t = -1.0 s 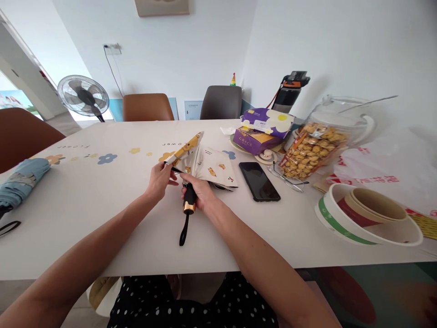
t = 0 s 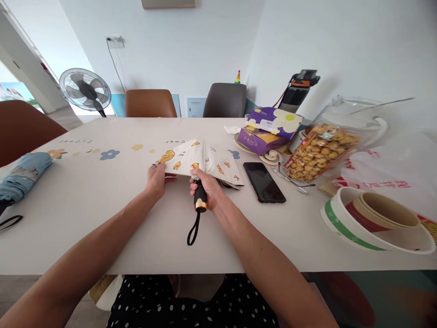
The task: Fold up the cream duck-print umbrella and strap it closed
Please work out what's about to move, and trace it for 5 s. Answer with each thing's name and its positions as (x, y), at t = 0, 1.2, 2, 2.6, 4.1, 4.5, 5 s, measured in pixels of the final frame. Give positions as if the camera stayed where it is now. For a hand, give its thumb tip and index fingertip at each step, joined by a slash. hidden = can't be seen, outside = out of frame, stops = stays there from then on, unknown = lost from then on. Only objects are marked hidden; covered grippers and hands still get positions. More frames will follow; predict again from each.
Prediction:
cream duck-print folding umbrella: (200, 167) (191, 168) (186, 168) (185, 169) (182, 173) (190, 171) (189, 171)
left hand: (167, 163)/(164, 164) (185, 159)/(184, 172) (187, 157)/(186, 160) (185, 158)/(182, 164) (166, 145)/(173, 150) (191, 162)/(190, 164) (189, 162)/(186, 163)
right hand: (191, 171)/(194, 174) (181, 174)/(185, 180) (176, 180)/(177, 185) (173, 181)/(175, 185) (170, 189)/(175, 193) (175, 182)/(179, 185) (174, 181)/(174, 181)

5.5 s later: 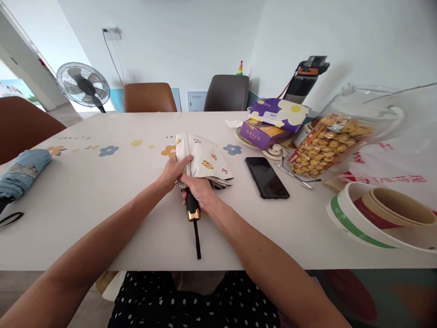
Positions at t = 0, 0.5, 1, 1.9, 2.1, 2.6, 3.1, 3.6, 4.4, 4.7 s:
left hand: (192, 156)/(190, 160) (202, 169)/(202, 159) (206, 173)/(207, 165) (204, 166)/(202, 165) (201, 166)/(200, 168) (192, 156)/(192, 162) (205, 165)/(202, 168) (200, 162)/(200, 163) (211, 169)/(210, 172) (212, 153)/(214, 155)

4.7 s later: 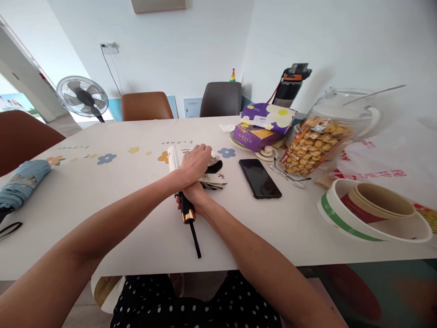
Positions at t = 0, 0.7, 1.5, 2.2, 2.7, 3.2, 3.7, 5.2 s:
cream duck-print folding umbrella: (186, 173) (183, 170) (184, 173) (184, 173) (184, 174) (184, 174) (183, 174) (190, 165)
left hand: (205, 157)/(207, 159) (150, 158)/(160, 156) (168, 173)/(167, 177) (162, 167)/(165, 174) (160, 167)/(164, 167) (160, 170)/(161, 170) (152, 175)/(156, 167) (152, 176)/(160, 169)
right hand: (175, 183)/(177, 184) (173, 186)/(176, 190) (171, 186)/(176, 189) (171, 187)/(176, 189) (172, 187)/(176, 190) (171, 188)/(176, 190) (171, 188)/(175, 189) (183, 171)/(188, 175)

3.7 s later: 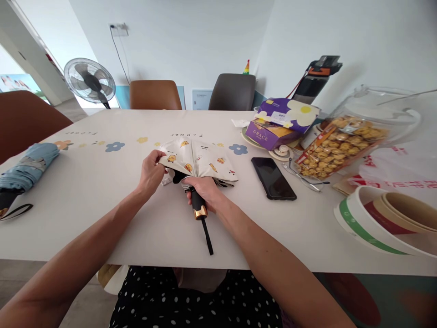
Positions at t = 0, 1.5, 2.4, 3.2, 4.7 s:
cream duck-print folding umbrella: (195, 169) (203, 159) (193, 159) (188, 164) (196, 165)
left hand: (163, 166)/(167, 159) (162, 167)/(171, 161) (183, 131)/(197, 143) (176, 131)/(186, 141) (196, 149)/(193, 151)
right hand: (183, 181)/(186, 183) (196, 165)/(201, 170) (184, 173)/(188, 179) (179, 179)/(181, 185) (183, 176)/(185, 180)

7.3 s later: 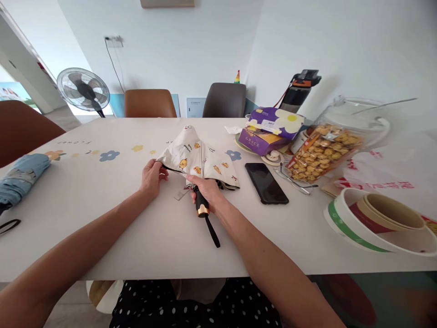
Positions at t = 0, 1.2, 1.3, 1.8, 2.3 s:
left hand: (163, 165)/(162, 165) (164, 173)/(173, 169) (165, 173)/(173, 169) (170, 163)/(174, 154) (182, 151)/(181, 153)
right hand: (187, 176)/(193, 181) (198, 168)/(203, 174) (199, 168)/(204, 173) (190, 178)/(196, 180) (182, 190)/(186, 191)

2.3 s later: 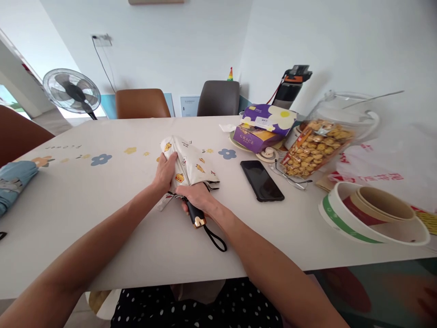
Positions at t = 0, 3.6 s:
left hand: (176, 152)/(175, 154) (161, 148)/(162, 153)
right hand: (176, 192)/(181, 193) (173, 180)/(181, 191)

